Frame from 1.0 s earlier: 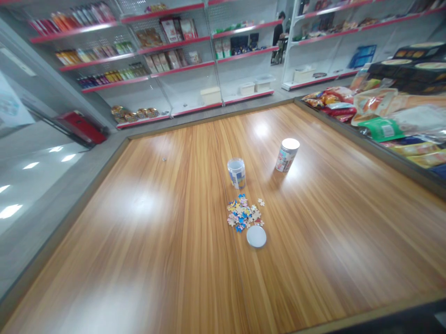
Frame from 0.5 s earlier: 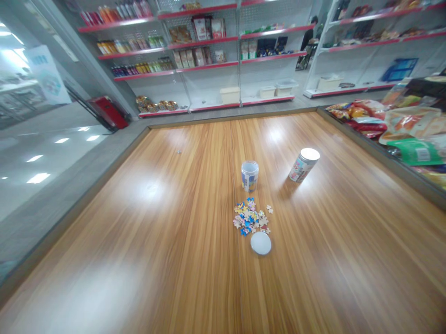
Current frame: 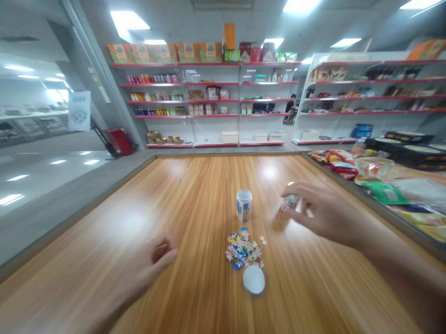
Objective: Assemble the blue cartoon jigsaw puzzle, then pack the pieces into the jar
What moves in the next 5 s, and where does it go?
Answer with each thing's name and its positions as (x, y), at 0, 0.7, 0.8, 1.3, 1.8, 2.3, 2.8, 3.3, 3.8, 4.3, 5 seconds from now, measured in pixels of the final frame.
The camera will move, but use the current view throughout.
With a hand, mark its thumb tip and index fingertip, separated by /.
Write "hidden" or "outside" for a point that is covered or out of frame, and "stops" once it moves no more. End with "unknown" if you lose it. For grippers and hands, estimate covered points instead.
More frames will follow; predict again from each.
clear plastic jar: (244, 206) (233, 207) (233, 207) (227, 205) (231, 207) (234, 197) (231, 203) (230, 210) (221, 206) (221, 195) (214, 191)
blue cartoon picture sheet: (244, 208) (232, 207) (232, 207) (225, 206) (229, 208) (231, 199) (228, 204) (229, 209) (238, 194) (250, 203) (244, 206)

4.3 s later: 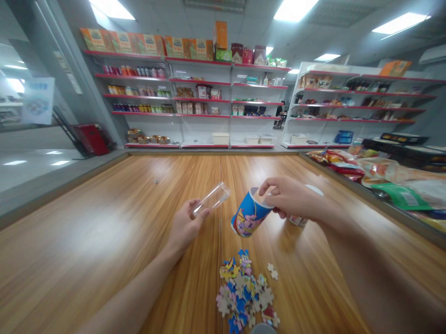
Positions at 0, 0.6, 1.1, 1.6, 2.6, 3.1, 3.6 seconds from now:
clear plastic jar: (211, 201) (201, 196) (195, 192) (196, 194) (210, 197) (225, 205) (225, 204)
blue cartoon picture sheet: (250, 213) (242, 218) (231, 215) (230, 224) (225, 224) (226, 226) (238, 221)
left hand: (210, 210)/(203, 202) (200, 208)/(189, 201) (189, 200)/(203, 202) (186, 202)/(204, 204) (218, 214)/(212, 207) (225, 227)/(222, 206) (227, 225)/(221, 213)
right hand: (269, 202)/(263, 195) (247, 222)/(249, 218) (235, 216)/(230, 213) (233, 206)/(226, 212) (233, 227)/(222, 217) (227, 220)/(228, 204) (286, 192)/(321, 176)

